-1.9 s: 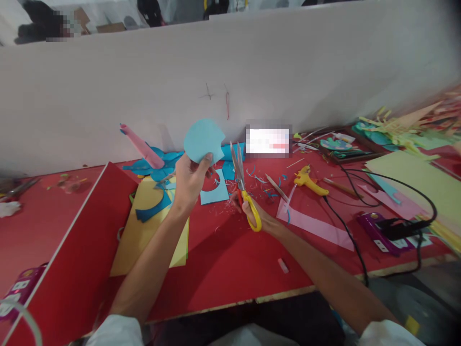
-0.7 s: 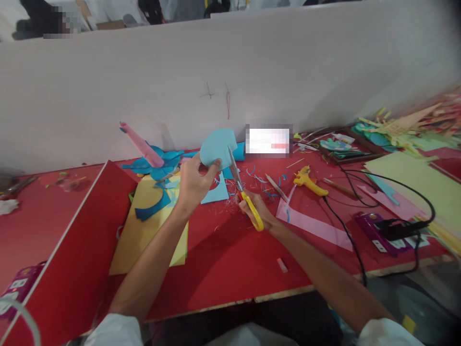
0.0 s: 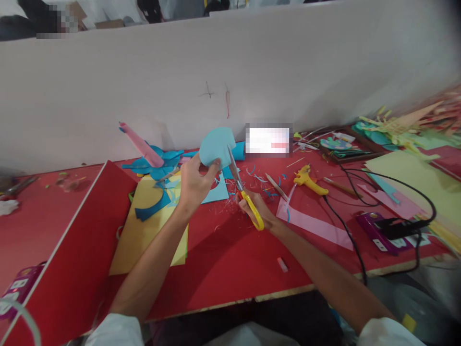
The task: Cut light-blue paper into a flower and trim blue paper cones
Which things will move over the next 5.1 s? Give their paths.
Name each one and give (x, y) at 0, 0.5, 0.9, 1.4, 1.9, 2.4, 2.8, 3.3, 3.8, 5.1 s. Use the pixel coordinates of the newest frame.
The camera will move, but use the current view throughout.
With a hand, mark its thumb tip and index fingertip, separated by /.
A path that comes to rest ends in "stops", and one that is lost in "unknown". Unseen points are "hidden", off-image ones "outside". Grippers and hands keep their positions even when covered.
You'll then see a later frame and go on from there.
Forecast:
light-blue paper flower cutout: (218, 147) (217, 146) (216, 147) (216, 149) (215, 151) (215, 151) (217, 152) (217, 152) (217, 153) (226, 156)
left hand: (220, 160)/(214, 167) (221, 160)/(217, 168) (223, 159)/(218, 166) (224, 160)/(219, 167) (213, 149)/(207, 160) (211, 152)/(204, 161) (217, 154)/(211, 161) (215, 155)/(210, 161) (215, 156)/(210, 162) (224, 158)/(220, 168)
right hand: (235, 198)/(239, 205) (237, 199)/(241, 206) (242, 201)/(242, 207) (245, 200)/(243, 213) (245, 198)/(242, 211) (244, 198)/(243, 211) (249, 193)/(242, 209) (248, 193)/(242, 209) (249, 194)/(244, 208) (252, 190)/(243, 208)

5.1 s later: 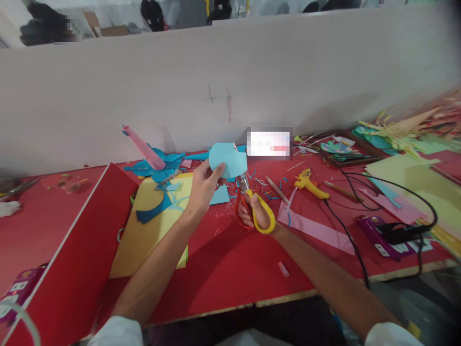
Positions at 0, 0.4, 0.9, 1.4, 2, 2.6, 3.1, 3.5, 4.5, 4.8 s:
light-blue paper flower cutout: (228, 160) (229, 162) (227, 162) (220, 170) (218, 169) (220, 170) (221, 170) (225, 172) (237, 173) (238, 173)
left hand: (227, 162)/(222, 171) (222, 159)/(214, 171) (221, 159)/(212, 171) (209, 158)/(202, 169) (224, 163)/(216, 162) (225, 166)/(216, 161) (226, 166)/(217, 159) (227, 168)/(221, 164) (233, 169)/(228, 182) (233, 169)/(229, 184)
right hand: (253, 193)/(245, 211) (254, 195)/(245, 212) (255, 193)/(244, 211) (249, 205)/(233, 215) (244, 206)/(235, 216) (245, 204)/(236, 216) (244, 203)/(235, 215) (248, 199)/(237, 213) (252, 193)/(240, 210) (252, 193)/(240, 210)

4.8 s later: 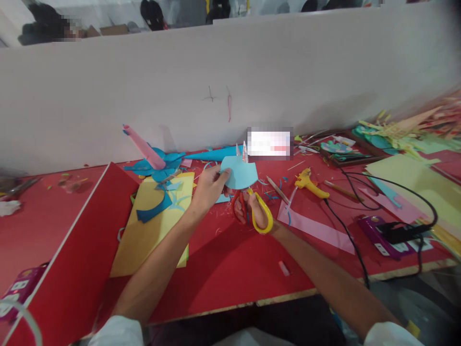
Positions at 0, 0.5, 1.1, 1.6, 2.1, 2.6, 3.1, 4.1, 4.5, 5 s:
light-blue paper flower cutout: (238, 172) (239, 172) (240, 173) (238, 171) (241, 188) (240, 197) (234, 202) (237, 193) (240, 191) (243, 194)
scissors with yellow and red handles: (249, 192) (249, 192) (249, 193) (250, 192) (226, 214) (206, 230) stops
left hand: (233, 169)/(229, 183) (233, 169)/(230, 183) (234, 170)/(231, 185) (233, 167)/(229, 181) (237, 180)/(220, 192) (235, 190)/(220, 197) (240, 189)/(230, 194) (243, 187)/(229, 193) (233, 179)/(227, 191) (223, 177)/(230, 176)
right hand: (252, 193)/(240, 209) (251, 193)/(240, 210) (251, 195)/(240, 211) (252, 194)/(243, 209) (222, 217)/(229, 210) (226, 214)/(223, 211) (242, 190)/(245, 198) (248, 190)/(244, 184) (256, 181)/(254, 191) (250, 187)/(249, 182)

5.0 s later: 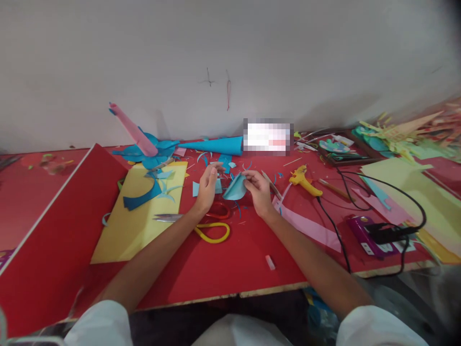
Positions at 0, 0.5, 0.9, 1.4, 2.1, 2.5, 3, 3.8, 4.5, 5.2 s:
light-blue paper flower cutout: (235, 187) (236, 179) (233, 181) (232, 187) (235, 175) (240, 168) (239, 173) (234, 182) (241, 178) (237, 193)
left hand: (214, 168)/(223, 167) (228, 174)/(225, 164) (228, 174)/(220, 168) (220, 171)/(216, 173) (222, 173)/(217, 166) (221, 169)/(216, 174) (221, 170)/(218, 176) (212, 154)/(212, 156) (240, 178)/(230, 156) (237, 180)/(234, 176)
right hand: (242, 180)/(242, 175) (248, 176)/(245, 167) (239, 180)/(239, 169) (236, 180)/(241, 183) (245, 175)/(249, 177) (259, 167)/(262, 177) (264, 166)/(269, 182) (252, 173)/(258, 183) (249, 175)/(243, 171) (243, 184)/(238, 180)

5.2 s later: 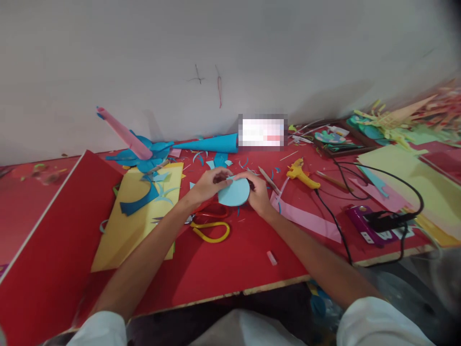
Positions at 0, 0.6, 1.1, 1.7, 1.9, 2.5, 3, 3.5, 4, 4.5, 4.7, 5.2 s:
light-blue paper flower cutout: (234, 191) (183, 185) stops
scissors with yellow and red handles: (193, 222) (193, 222) (208, 216) (215, 218) (224, 201) (241, 183) (262, 168) (265, 161) (262, 168) (267, 166) (263, 169) (257, 170)
blue paper cone: (214, 144) (214, 144) (215, 140) (210, 145) (201, 145) (175, 132) (220, 163) (214, 176) (211, 177) (215, 178) (213, 178) (188, 158)
left hand: (233, 178)/(231, 174) (186, 159)/(194, 152) (199, 152)/(204, 137) (203, 162)/(202, 143) (206, 163)/(201, 144) (206, 161)/(203, 148) (218, 179)/(221, 175) (210, 185)/(217, 184) (213, 182)/(214, 173) (183, 174)/(196, 169) (202, 179)/(212, 158) (208, 170)/(199, 151)
right hand: (239, 182)/(234, 178) (211, 228)/(212, 218) (228, 206)/(223, 209) (231, 207)/(229, 209) (227, 204)/(235, 205) (229, 193)/(239, 195) (249, 176)/(256, 180) (253, 173)/(259, 176) (245, 173)/(255, 174) (247, 172)/(257, 173) (243, 174)/(253, 176) (249, 176)/(251, 182)

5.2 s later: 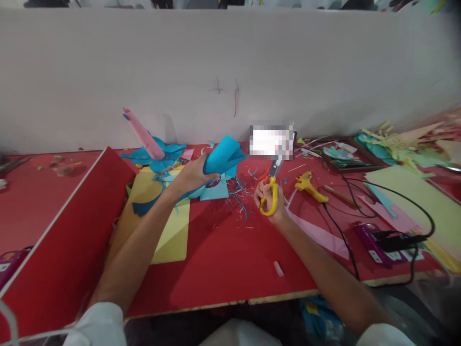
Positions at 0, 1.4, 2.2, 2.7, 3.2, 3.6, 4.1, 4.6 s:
scissors with yellow and red handles: (272, 179) (248, 193) (246, 194) stops
blue paper cone: (216, 162) (207, 154) (206, 158) (211, 163) (211, 163) (211, 162) (209, 160) (205, 161)
left hand: (221, 174)/(212, 155) (214, 171)/(208, 147) (212, 160)/(210, 151) (220, 168)/(218, 159) (216, 171)/(212, 168) (218, 170)/(215, 164) (218, 165)/(217, 156) (215, 164)/(211, 149)
right hand: (262, 183)/(262, 190) (239, 202)/(244, 202) (237, 204)/(248, 207) (237, 203)/(245, 205) (235, 206)/(248, 207) (236, 206)/(243, 206) stops

